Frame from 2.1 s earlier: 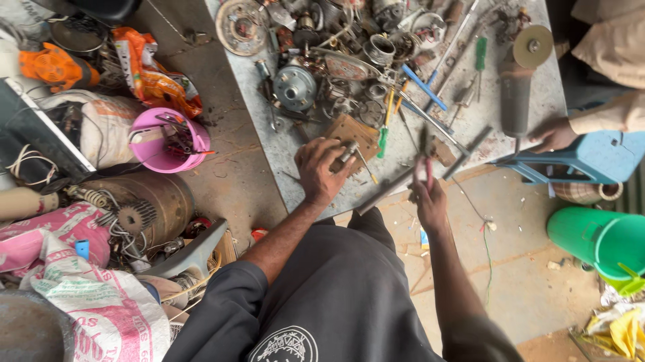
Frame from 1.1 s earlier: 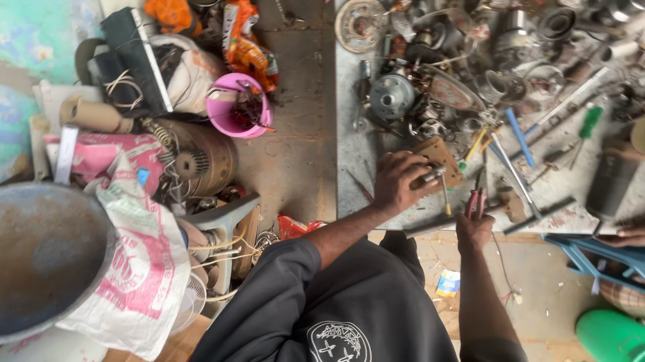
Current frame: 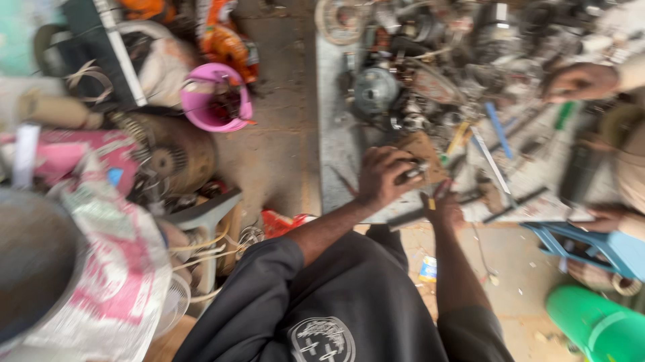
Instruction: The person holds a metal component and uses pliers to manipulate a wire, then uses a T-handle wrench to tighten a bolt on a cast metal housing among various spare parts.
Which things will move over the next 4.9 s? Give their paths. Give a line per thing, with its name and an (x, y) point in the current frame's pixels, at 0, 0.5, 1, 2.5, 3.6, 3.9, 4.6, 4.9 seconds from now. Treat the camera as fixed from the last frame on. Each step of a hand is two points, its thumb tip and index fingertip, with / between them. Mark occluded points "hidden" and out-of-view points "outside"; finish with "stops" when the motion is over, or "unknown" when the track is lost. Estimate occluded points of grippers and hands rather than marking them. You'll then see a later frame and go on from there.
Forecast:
small flat metal chisel: hidden hidden hidden hidden (382, 210) (443, 248) (445, 166) (437, 163)
right hand: (416, 193)/(455, 184) (426, 192)/(446, 175) (425, 196)/(447, 189) (424, 222)/(432, 218) (376, 215)/(381, 208) (437, 247)/(439, 242) (452, 172)/(462, 170) (437, 171)/(446, 167)

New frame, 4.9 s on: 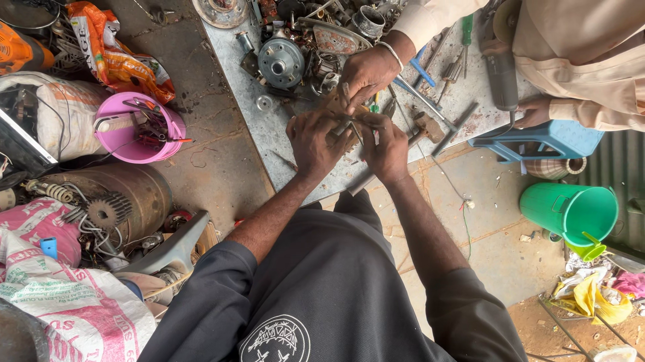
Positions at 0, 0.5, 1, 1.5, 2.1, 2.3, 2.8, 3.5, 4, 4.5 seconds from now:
left hand: (350, 131)/(339, 123) (350, 131)/(339, 126) (352, 132)/(339, 127) (358, 128)/(347, 114) (361, 123)/(349, 118) (360, 123)/(349, 119) (359, 122)/(349, 120) (359, 121)/(351, 118) (358, 121)/(352, 120) (357, 121)/(348, 123)
right hand: (364, 124)/(370, 118) (367, 120)/(374, 115) (367, 121)/(373, 115) (365, 121)/(370, 116) (364, 123)/(369, 117) (363, 125)/(368, 118) (362, 126)/(367, 119) (359, 125)/(365, 121) (357, 122)/(365, 118) (433, 128)/(445, 128)

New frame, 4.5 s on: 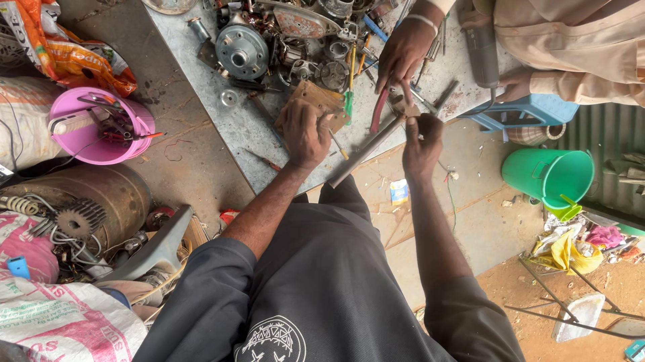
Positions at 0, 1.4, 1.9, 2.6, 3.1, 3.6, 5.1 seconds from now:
small sledge hammer: (384, 135) (384, 135) (399, 125) (418, 156) (393, 156) (358, 154) (400, 199)
metal rotor with thin shaft: (328, 128) (325, 130) (324, 129) (328, 129) (330, 132) (333, 129) (277, 191)
small flat metal chisel: (322, 117) (318, 124) (318, 124) (325, 120) (341, 118) (339, 124) (292, 160)
left hand: (330, 114)/(322, 115) (329, 119)/(319, 121) (329, 119)/(321, 122) (329, 117)/(321, 118) (332, 114)/(326, 115) (333, 116)/(328, 114) (276, 191)/(274, 196)
right hand: (412, 114)/(425, 112) (375, 96)/(384, 97) (377, 131)/(388, 137) (401, 179)/(420, 163) (418, 165)/(425, 153) (403, 172)/(403, 148) (384, 204)/(393, 187)

